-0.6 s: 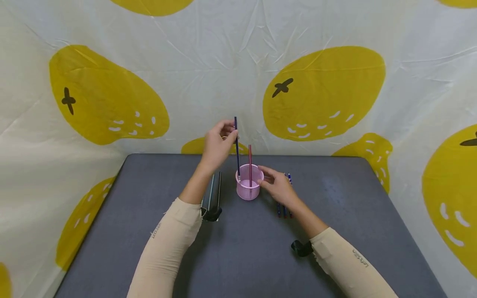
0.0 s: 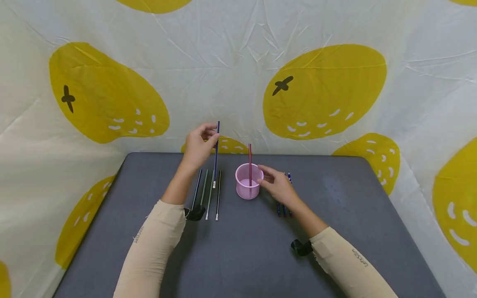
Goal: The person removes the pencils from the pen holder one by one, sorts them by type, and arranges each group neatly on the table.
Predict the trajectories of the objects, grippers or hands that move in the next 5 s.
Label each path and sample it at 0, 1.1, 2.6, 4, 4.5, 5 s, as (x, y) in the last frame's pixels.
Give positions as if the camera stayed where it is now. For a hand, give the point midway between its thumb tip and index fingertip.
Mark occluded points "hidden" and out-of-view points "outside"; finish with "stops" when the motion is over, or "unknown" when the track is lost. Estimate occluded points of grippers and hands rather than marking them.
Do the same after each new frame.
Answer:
dark blue pencil: (216, 155) (187, 189) (187, 193) (193, 184) stops
left hand: (223, 131) (194, 170) (195, 177) (216, 154) (246, 150) (256, 152)

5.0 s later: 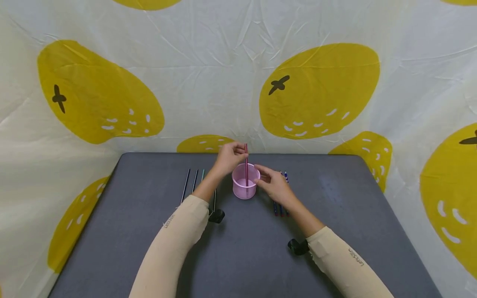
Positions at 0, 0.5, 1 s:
red pencil: (247, 168) (247, 166) (241, 155)
left hand: (252, 152) (253, 150) (247, 137)

